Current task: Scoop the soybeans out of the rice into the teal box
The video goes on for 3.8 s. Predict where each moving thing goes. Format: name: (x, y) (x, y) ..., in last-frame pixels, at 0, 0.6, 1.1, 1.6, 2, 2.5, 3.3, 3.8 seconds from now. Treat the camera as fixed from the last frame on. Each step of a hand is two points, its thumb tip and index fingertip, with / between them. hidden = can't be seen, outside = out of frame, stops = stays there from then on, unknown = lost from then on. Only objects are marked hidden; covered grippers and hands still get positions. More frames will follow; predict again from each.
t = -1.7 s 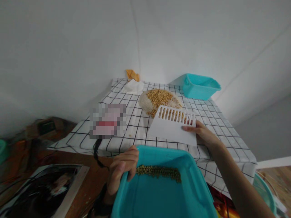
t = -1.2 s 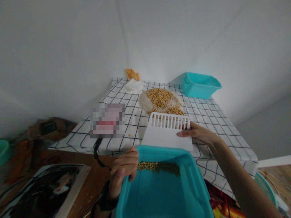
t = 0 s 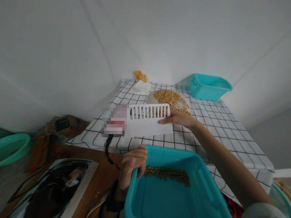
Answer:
white slotted plastic scraper: (150, 120) (156, 115) (183, 117) (200, 109) (195, 113) stops
teal plastic box: (172, 187) (141, 185) (146, 190) (184, 179) (180, 181) (181, 182) (180, 178) (180, 177)
left hand: (136, 158)/(137, 178) (104, 159)/(108, 183) (109, 169)/(114, 192) (140, 130)/(141, 157) (142, 134)/(141, 163) (139, 138)/(141, 166) (145, 134)/(142, 160) (144, 135)/(141, 161)
right hand: (160, 124)/(156, 120) (164, 120)/(162, 114) (190, 121)/(188, 116) (204, 112)/(204, 107) (200, 116)/(199, 112) (200, 117)/(200, 112) (199, 117)/(197, 115) (200, 117)/(197, 115)

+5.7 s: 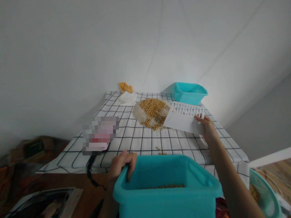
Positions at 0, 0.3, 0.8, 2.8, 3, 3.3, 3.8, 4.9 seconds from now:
white slotted plastic scraper: (185, 118) (184, 118) (179, 128) (173, 120) (172, 121) (174, 119) (170, 126) (164, 138)
right hand: (194, 116)/(195, 116) (193, 116)/(193, 116) (186, 122)/(187, 121) (182, 122)/(180, 121) (182, 123)/(180, 121) (184, 122)/(181, 120) (180, 125)/(178, 124) (176, 130)/(170, 125)

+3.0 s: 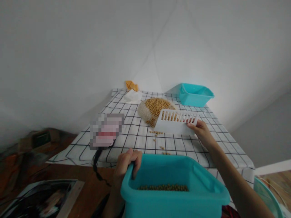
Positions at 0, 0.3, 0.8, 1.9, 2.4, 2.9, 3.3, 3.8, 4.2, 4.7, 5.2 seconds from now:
white slotted plastic scraper: (176, 122) (178, 120) (174, 127) (168, 139) (171, 134) (169, 134) (163, 135) (163, 137) (166, 132) (167, 129) (177, 125)
teal plastic box: (172, 188) (172, 188) (172, 190) (171, 191) (171, 191) (160, 191) (153, 190) (153, 191) (155, 190) (157, 190) (172, 188)
left hand: (134, 146)/(133, 176) (135, 147)/(132, 177) (134, 147)/(133, 176) (131, 147)/(133, 176) (131, 147)/(133, 177) (126, 144)/(124, 176) (118, 143)/(116, 177) (119, 143)/(115, 177) (120, 145)/(117, 178) (121, 147)/(118, 176) (133, 145)/(131, 174)
right hand: (187, 124)/(184, 123) (189, 123)/(186, 121) (185, 127)/(182, 126) (181, 131)/(175, 126) (186, 125)/(182, 119) (183, 126)/(178, 120) (177, 128)/(171, 122) (180, 129)/(174, 122) (181, 123)/(177, 117) (180, 120)/(176, 115) (190, 117)/(188, 113)

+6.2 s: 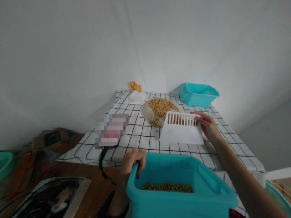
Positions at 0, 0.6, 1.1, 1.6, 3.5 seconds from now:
white slotted plastic scraper: (182, 128) (187, 123) (185, 130) (180, 136) (194, 110)
teal plastic box: (177, 188) (176, 183) (174, 180) (174, 182) hidden
right hand: (195, 118)/(192, 114) (200, 115)/(198, 112) (195, 117)/(192, 116) (190, 121)/(186, 119) (205, 114)/(205, 114)

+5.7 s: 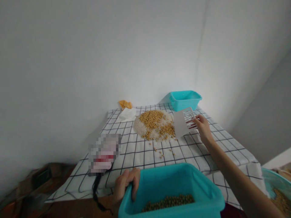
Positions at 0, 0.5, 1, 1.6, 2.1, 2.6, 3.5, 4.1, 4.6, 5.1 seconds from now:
white slotted plastic scraper: (185, 123) (194, 119) (182, 126) (184, 124) (186, 122) (181, 123) (217, 125) (200, 137) (205, 136) (198, 132)
teal plastic box: (169, 195) (170, 195) (170, 194) (171, 196) (171, 196) (171, 196) (170, 195) (187, 198) stops
right hand: (192, 120)/(193, 120) (203, 119)/(203, 119) (187, 123)/(188, 122) (189, 121)/(192, 121) (193, 119)/(195, 120) (187, 121)/(190, 122) (227, 127)/(229, 123) (208, 136)/(211, 134) (214, 136)/(218, 135) (210, 136)/(212, 134)

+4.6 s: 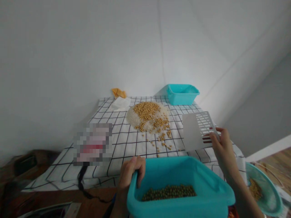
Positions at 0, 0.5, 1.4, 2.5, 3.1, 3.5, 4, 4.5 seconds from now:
white slotted plastic scraper: (199, 131) (192, 127) (192, 135) (173, 137) (171, 134) (170, 134) (171, 132) (167, 138)
teal plastic box: (177, 190) (176, 189) (167, 190) (168, 194) (155, 197) stops
left hand: (135, 155)/(137, 186) (133, 156)/(135, 189) (126, 157)/(127, 189) (125, 158)/(127, 191) (111, 163)/(113, 197) (111, 163)/(113, 197) (111, 163)/(112, 197) (110, 164)/(112, 199)
right hand: (208, 131)/(211, 131) (204, 131)/(206, 129) (201, 127)/(198, 125) (179, 125)/(175, 124) (179, 122)/(176, 122) (176, 122)/(173, 122) (178, 120)/(174, 120) (173, 124)/(170, 125)

